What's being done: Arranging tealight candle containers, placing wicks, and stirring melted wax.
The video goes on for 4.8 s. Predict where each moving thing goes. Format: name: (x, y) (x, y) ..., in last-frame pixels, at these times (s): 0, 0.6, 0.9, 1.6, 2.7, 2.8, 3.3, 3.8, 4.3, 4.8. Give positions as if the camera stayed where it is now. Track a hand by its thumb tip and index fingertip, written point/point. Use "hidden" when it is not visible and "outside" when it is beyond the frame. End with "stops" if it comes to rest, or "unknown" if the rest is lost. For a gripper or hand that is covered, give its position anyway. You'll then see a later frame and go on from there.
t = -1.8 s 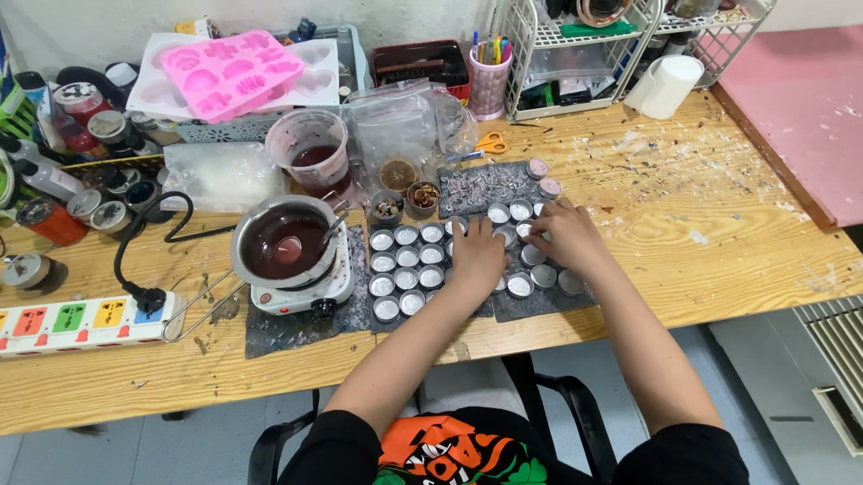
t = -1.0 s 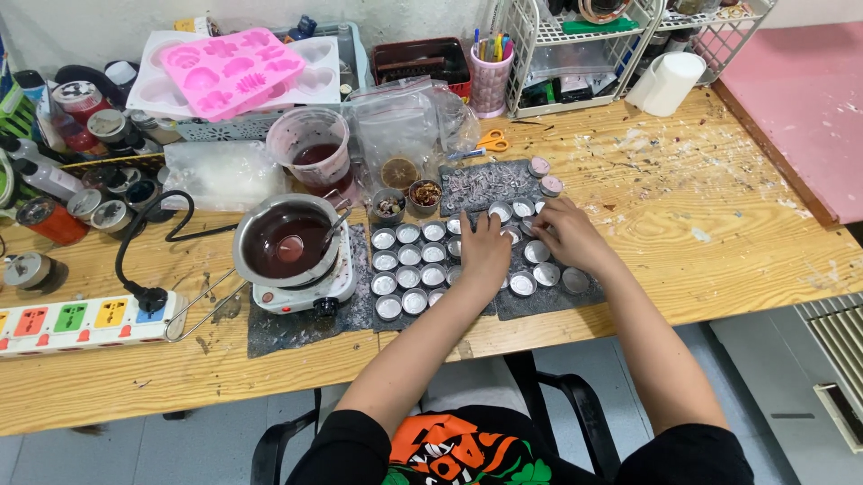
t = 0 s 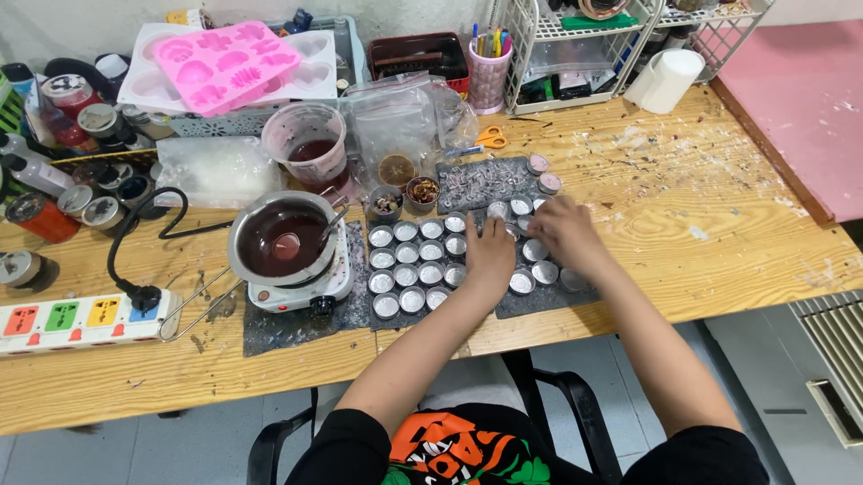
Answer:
left hand: (504, 249)/(502, 235) (515, 253)/(516, 221) (524, 254)/(527, 230) (526, 251)/(524, 237) (568, 248)/(551, 238) (568, 250)/(549, 241) (564, 251)/(550, 235) (532, 250)/(526, 241) (521, 251)/(524, 242) (525, 247)/(525, 240)
right hand: (534, 236)/(533, 231) (529, 221)/(525, 215) (528, 221)/(525, 217) (533, 201)/(527, 196) (544, 212)/(547, 207) (550, 206)/(549, 201) (549, 222)/(548, 214) (554, 235)/(558, 232) (555, 243)/(557, 237) (537, 261)/(539, 252)

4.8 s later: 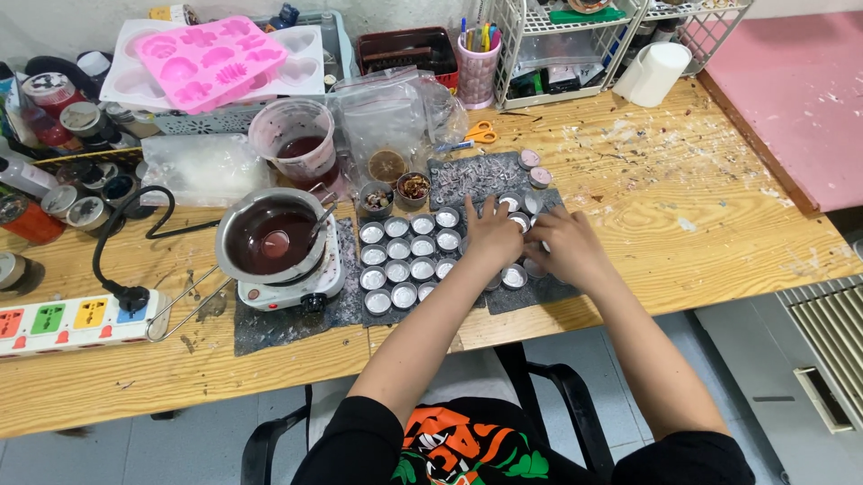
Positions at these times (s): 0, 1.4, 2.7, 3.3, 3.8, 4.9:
silver tealight cup: (534, 267) hidden (541, 271) (567, 267) (543, 281) (520, 274)
left hand: (516, 240)/(515, 232) (514, 240)/(513, 235) (521, 261)/(524, 226) (523, 266)/(524, 225) (527, 304)/(528, 270) (513, 301)/(504, 264)
right hand: (528, 253)/(530, 243) (540, 236)/(545, 238) (547, 291)/(545, 279) (564, 279)/(567, 274) (548, 296)/(549, 287) (525, 288)/(527, 282)

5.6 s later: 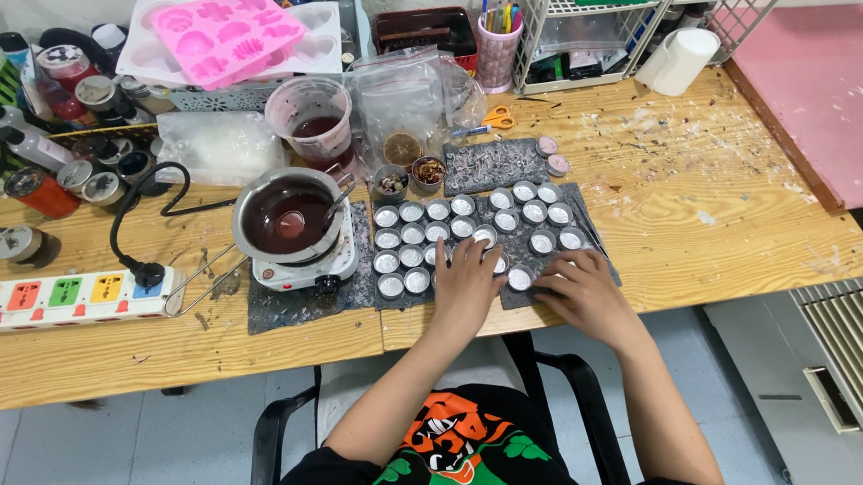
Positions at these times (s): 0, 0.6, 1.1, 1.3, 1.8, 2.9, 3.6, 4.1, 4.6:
silver tealight cup: (519, 278) (517, 280) (515, 279) (515, 279) (515, 279) (521, 264) (518, 253) stops
silver tealight cup: hidden hidden hidden hidden hidden (555, 279) (544, 271) (537, 266) (537, 266)
left hand: (503, 284)/(496, 247) (463, 276)/(459, 250) (466, 288)/(468, 263) (471, 277)/(469, 253) (480, 254)/(480, 246) (454, 303)/(452, 294) (469, 296)/(469, 288) (510, 285)/(509, 279) (529, 293)/(519, 284)
right hand: (541, 299)/(536, 284) (518, 290)/(513, 272) (490, 262)/(486, 252) (496, 258)/(494, 250) (518, 264)/(522, 251) (483, 301)/(487, 287) (521, 303)/(521, 288) (581, 276)/(584, 259) (574, 278)/(583, 271)

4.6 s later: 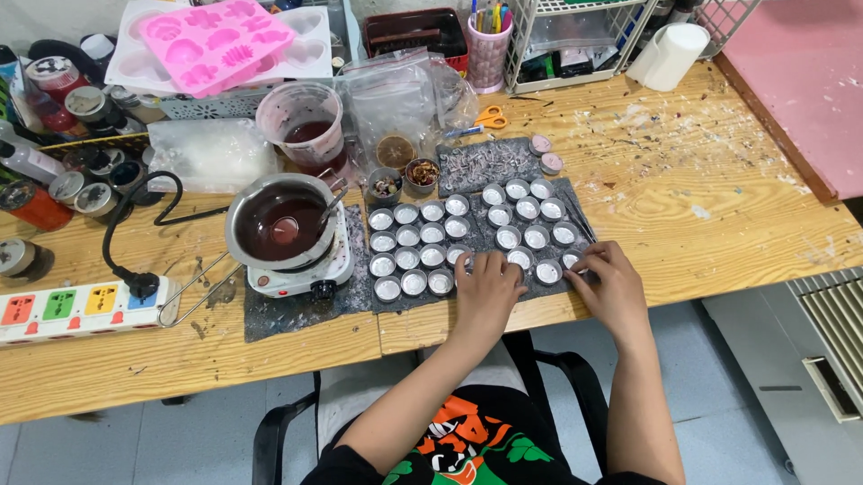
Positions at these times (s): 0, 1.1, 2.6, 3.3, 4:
silver tealight cup: (572, 261) hidden (545, 275) stops
silver tealight cup: (494, 194) (484, 197) (485, 183) (473, 198) (475, 197)
left hand: (525, 291)/(514, 283) (464, 241)/(466, 236) (450, 211)/(452, 207) (450, 209)/(449, 207) (464, 222)/(465, 218)
right hand: (569, 275)/(578, 268) (485, 220)/(488, 213) (490, 194)/(493, 188) (481, 218)/(479, 209) (500, 221)/(503, 214)

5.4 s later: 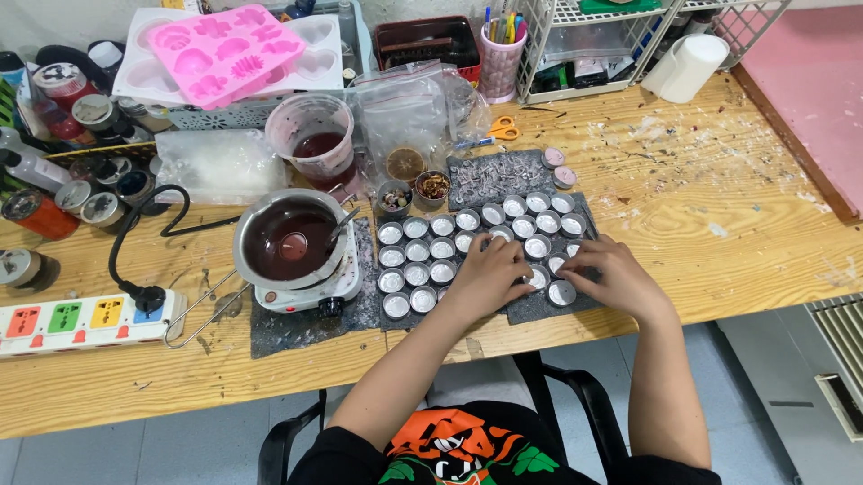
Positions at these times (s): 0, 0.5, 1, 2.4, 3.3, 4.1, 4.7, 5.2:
silver tealight cup: (537, 278) (520, 270) (513, 261) hidden hidden hidden (507, 267) (507, 267)
silver tealight cup: (561, 292) (561, 292) (561, 292) (561, 292) (561, 292) (561, 292) (576, 283) (534, 283)
left hand: (528, 292)/(525, 279) (515, 285)/(513, 279) (509, 278)/(508, 269) (536, 298)/(533, 285) (570, 261)/(552, 212) (529, 234)/(506, 193) (528, 284)/(519, 218) (494, 290)/(488, 242)
right hand: (565, 278)/(565, 268) (558, 282)/(560, 259) (554, 265)/(557, 259) (624, 245)/(624, 240) (570, 224)/(568, 210) (555, 276)/(559, 241) (578, 302)/(581, 293) (537, 305)/(539, 286)

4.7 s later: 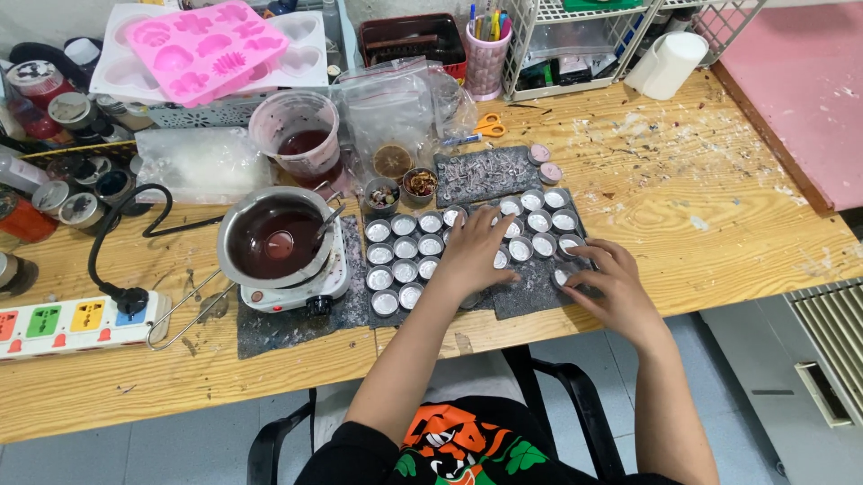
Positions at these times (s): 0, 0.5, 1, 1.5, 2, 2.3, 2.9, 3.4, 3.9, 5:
pink tealight candle: (538, 154) (538, 154) (538, 154) (538, 154) (538, 154) (538, 154) (538, 154) (538, 154) (538, 154) (444, 222)
silver tealight cup: (565, 276) (524, 277) (524, 277) (525, 277) (525, 277) (525, 277) (505, 282) (507, 284) (510, 280) hidden
left hand: (518, 278)/(508, 213) (485, 284)/(478, 237) (481, 298)/(462, 252) (494, 264)/(495, 231) (490, 264)/(492, 228) (483, 266)/(490, 234) (490, 272)/(493, 229) (503, 277)/(498, 264) (479, 275)/(474, 264) (221, 317)/(186, 286)
right hand: (567, 295)/(570, 287) (527, 299)/(528, 279) (498, 270)/(491, 250) (508, 275)/(502, 264) (500, 228)/(482, 214) (533, 276)/(536, 259) (519, 298)/(514, 285) (520, 299)/(514, 285) (546, 170)/(567, 135) (442, 243)/(439, 216)

